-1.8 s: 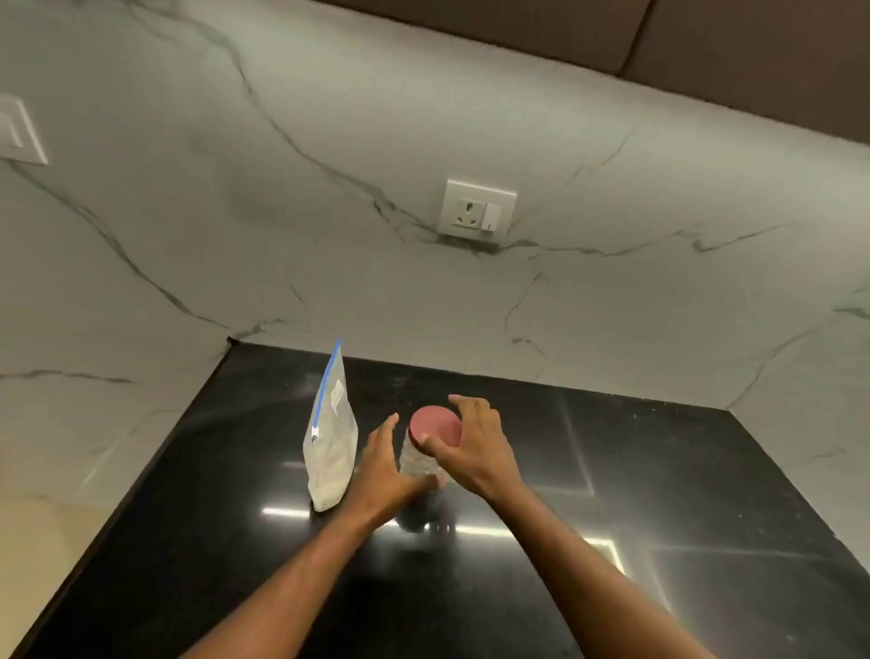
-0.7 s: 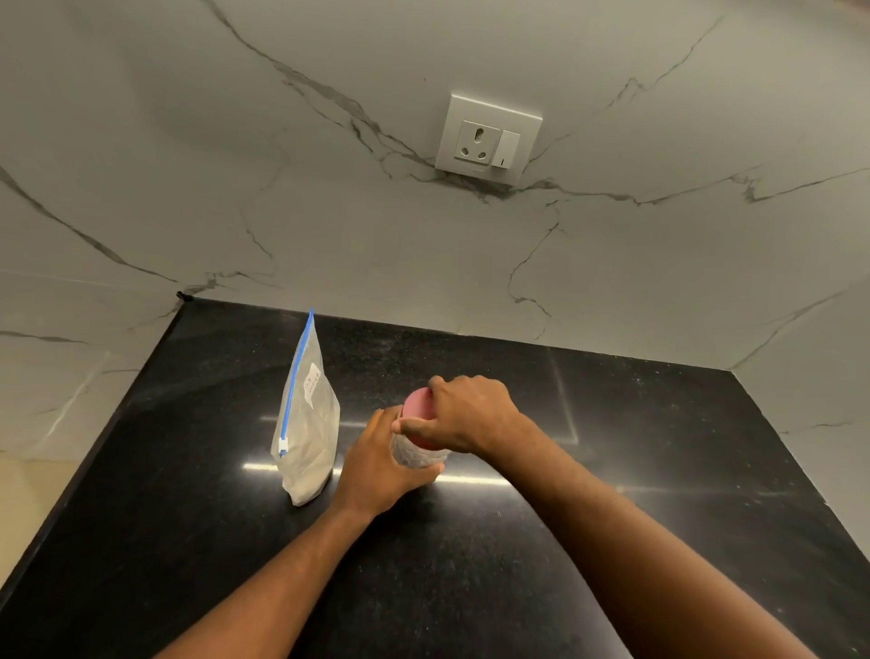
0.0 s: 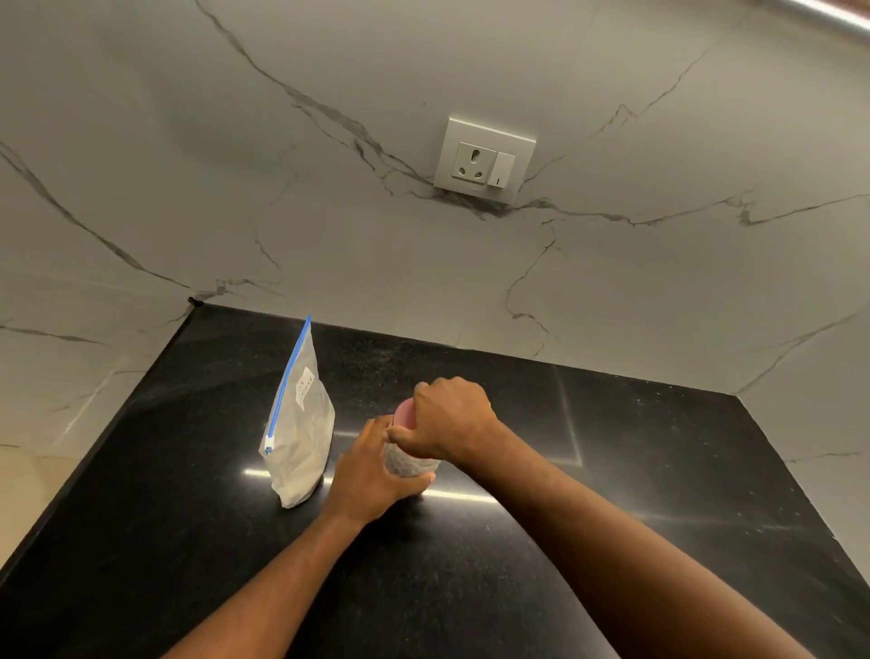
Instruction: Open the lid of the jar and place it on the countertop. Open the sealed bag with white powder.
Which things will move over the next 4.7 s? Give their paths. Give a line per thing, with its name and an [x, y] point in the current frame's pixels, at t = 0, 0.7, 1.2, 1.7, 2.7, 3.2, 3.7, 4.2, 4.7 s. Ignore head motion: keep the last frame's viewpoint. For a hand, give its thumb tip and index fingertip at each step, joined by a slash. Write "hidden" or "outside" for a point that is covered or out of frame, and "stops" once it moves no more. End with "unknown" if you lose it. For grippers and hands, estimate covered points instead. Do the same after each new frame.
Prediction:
red round jar lid: [411, 417] [462, 385] [484, 471] [478, 480] stops
clear plastic bag with blue zipper: [299, 420] [299, 420] [299, 420] [299, 420] [295, 437] [291, 441] [301, 432] stops
left hand: [438, 475]/[406, 420] [439, 480]/[409, 427] [440, 481]/[401, 426] [376, 467]/[367, 442] [262, 453]/[251, 442] [251, 451]/[247, 444] [248, 456]/[241, 446] [239, 391]/[246, 406] [284, 389]/[290, 397]
right hand: [385, 424]/[429, 415] [450, 420]/[450, 359] [459, 491]/[485, 496] [433, 417]/[437, 413] [266, 426]/[232, 424] [267, 422]/[223, 422] [337, 344]/[312, 332] [302, 343]/[322, 354] [293, 377]/[291, 389]

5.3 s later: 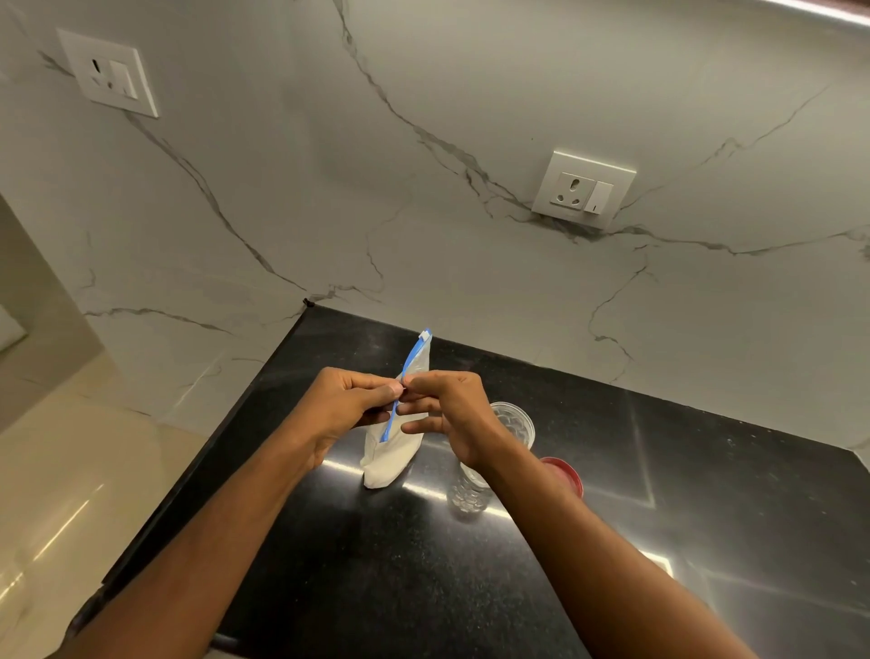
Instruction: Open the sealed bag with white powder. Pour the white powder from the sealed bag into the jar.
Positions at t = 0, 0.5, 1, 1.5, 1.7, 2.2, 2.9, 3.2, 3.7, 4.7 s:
clear plastic bag with blue zipper: [394, 425] [394, 420] [395, 423] [418, 381] [473, 314] [577, 357] [614, 406] [614, 408] [608, 405] [595, 393]
left hand: [395, 386]/[402, 385] [383, 381]/[385, 388] [417, 358]/[417, 375] [447, 311]/[433, 333] [508, 255]/[488, 277] [636, 272]/[622, 285] [548, 357]/[553, 365] [539, 366]/[546, 368] [528, 366]/[535, 366] [515, 365]/[522, 356]
right hand: [408, 377]/[401, 382] [416, 377]/[411, 390] [421, 383]/[414, 393] [442, 374]/[441, 373] [509, 344]/[506, 339] [635, 373]/[608, 380] [720, 395]/[714, 398] [721, 395]/[713, 401] [727, 382]/[710, 387] [692, 351]/[687, 356]

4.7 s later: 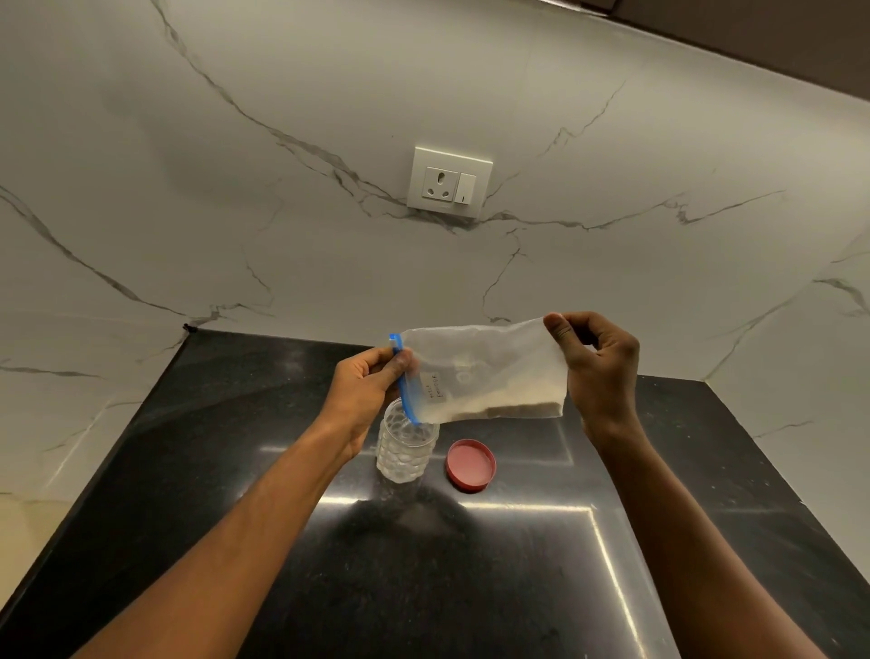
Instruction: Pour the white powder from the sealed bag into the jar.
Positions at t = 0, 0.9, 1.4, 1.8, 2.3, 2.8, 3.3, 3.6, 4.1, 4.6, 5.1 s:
clear plastic bag with blue zipper: [483, 371] [486, 368] [483, 362] [482, 356] [476, 354] [475, 352] [478, 365] [477, 366] [474, 365] stops
left hand: [406, 357]/[412, 347] [408, 360]/[407, 350] [404, 359]/[405, 348] [403, 358]/[404, 349] [398, 360]/[397, 353] [397, 359]/[396, 353] [399, 365]/[400, 356] [398, 364]/[398, 356] [395, 360]/[395, 353] [392, 364]/[394, 357] [392, 367]/[394, 360]
right hand: [552, 318]/[550, 323] [554, 312]/[554, 314] [550, 305]/[550, 307] [543, 296]/[543, 299] [534, 287]/[534, 290] [538, 282]/[534, 285] [543, 297]/[537, 298] [546, 298]/[540, 298] [540, 299]/[534, 302] [528, 295]/[523, 299] [526, 294]/[523, 299]

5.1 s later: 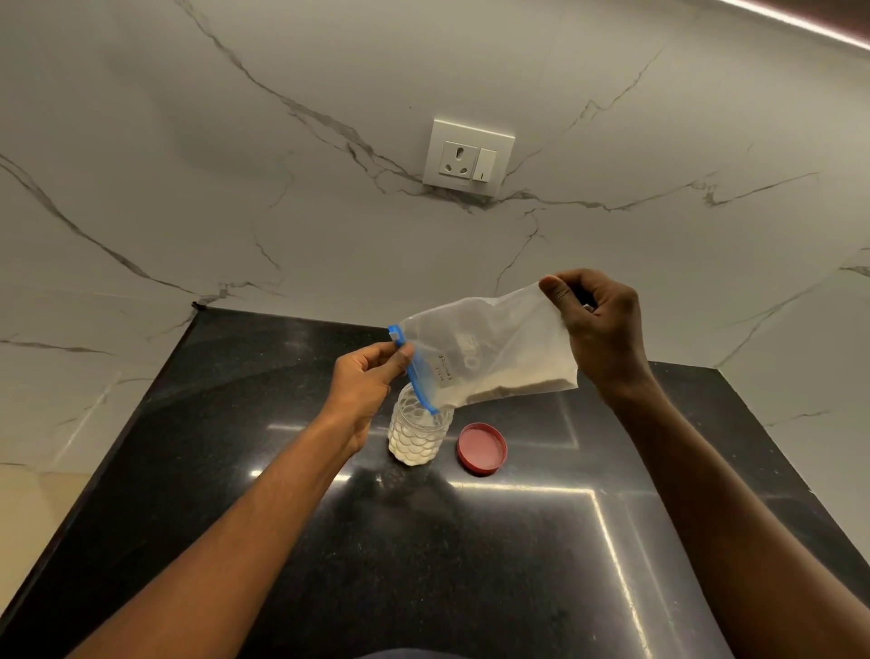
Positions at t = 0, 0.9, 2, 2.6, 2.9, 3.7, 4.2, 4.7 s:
left hand: [407, 351]/[409, 344] [412, 351]/[413, 344] [411, 356]/[413, 349] [501, 319]/[477, 282] [526, 310]/[521, 317] [414, 374]/[409, 359] [407, 370]/[410, 349] [406, 369]/[407, 345]
right hand: [551, 279]/[546, 283] [557, 279]/[550, 282] [556, 280]/[549, 285] [555, 292]/[550, 298] [541, 316]/[561, 286] [541, 357]/[531, 364] [543, 354]/[533, 353] [543, 350]/[533, 349]

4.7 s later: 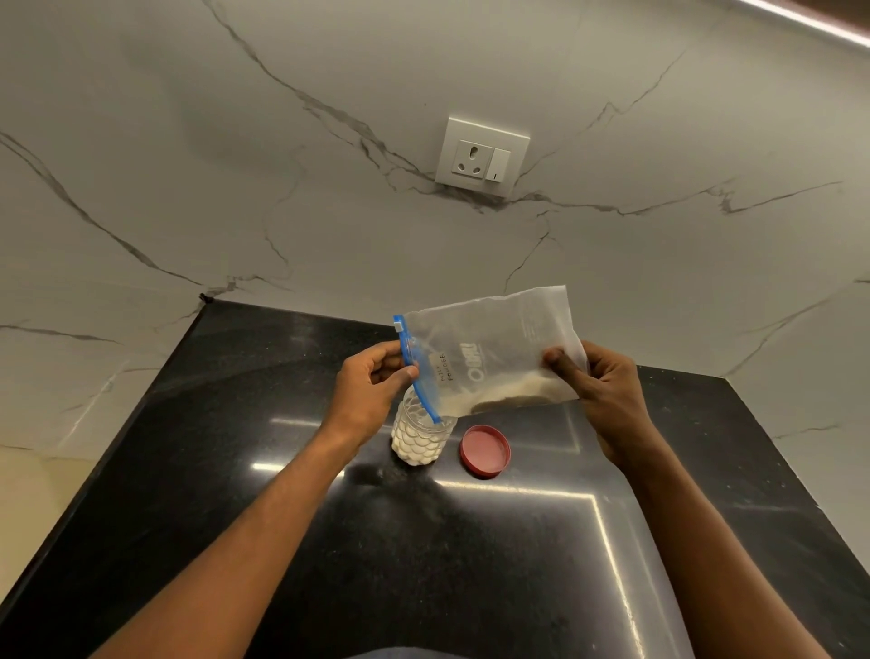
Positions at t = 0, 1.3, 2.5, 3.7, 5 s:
clear plastic bag with blue zipper: [488, 352] [482, 350] [475, 348] [453, 356] [457, 365]
left hand: [413, 368]/[415, 344] [411, 376]/[413, 346] [408, 378]/[409, 352] [397, 392]/[397, 372] [402, 396]/[401, 375]
right hand: [553, 355]/[543, 353] [545, 343]/[539, 342] [537, 335]/[533, 339] [533, 359]/[531, 360] [533, 370]/[528, 364]

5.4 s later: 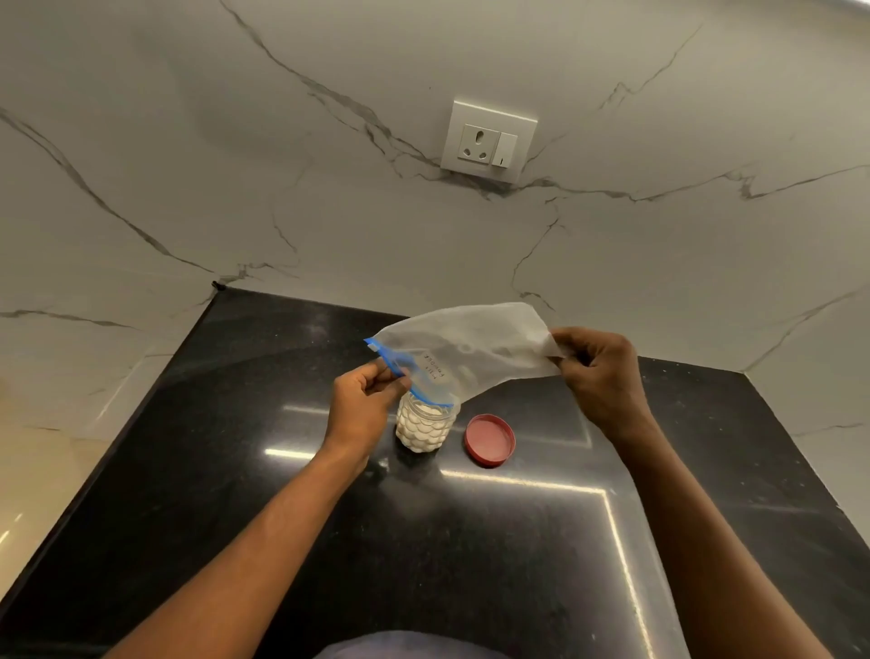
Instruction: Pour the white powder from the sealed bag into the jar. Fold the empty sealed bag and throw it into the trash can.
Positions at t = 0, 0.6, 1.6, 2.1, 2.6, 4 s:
clear plastic bag with blue zipper: [465, 349] [470, 349] [472, 340] [507, 326] [444, 393] [482, 420]
left hand: [406, 382]/[408, 363] [413, 373]/[416, 352] [410, 379]/[414, 364] [424, 315]/[423, 303] [469, 314]/[472, 308] [474, 342]/[482, 348]
right hand: [549, 351]/[537, 328] [525, 322]/[527, 338] [533, 336]/[533, 342] [562, 350]/[558, 342] [538, 374]/[551, 346] [558, 351]/[551, 350]

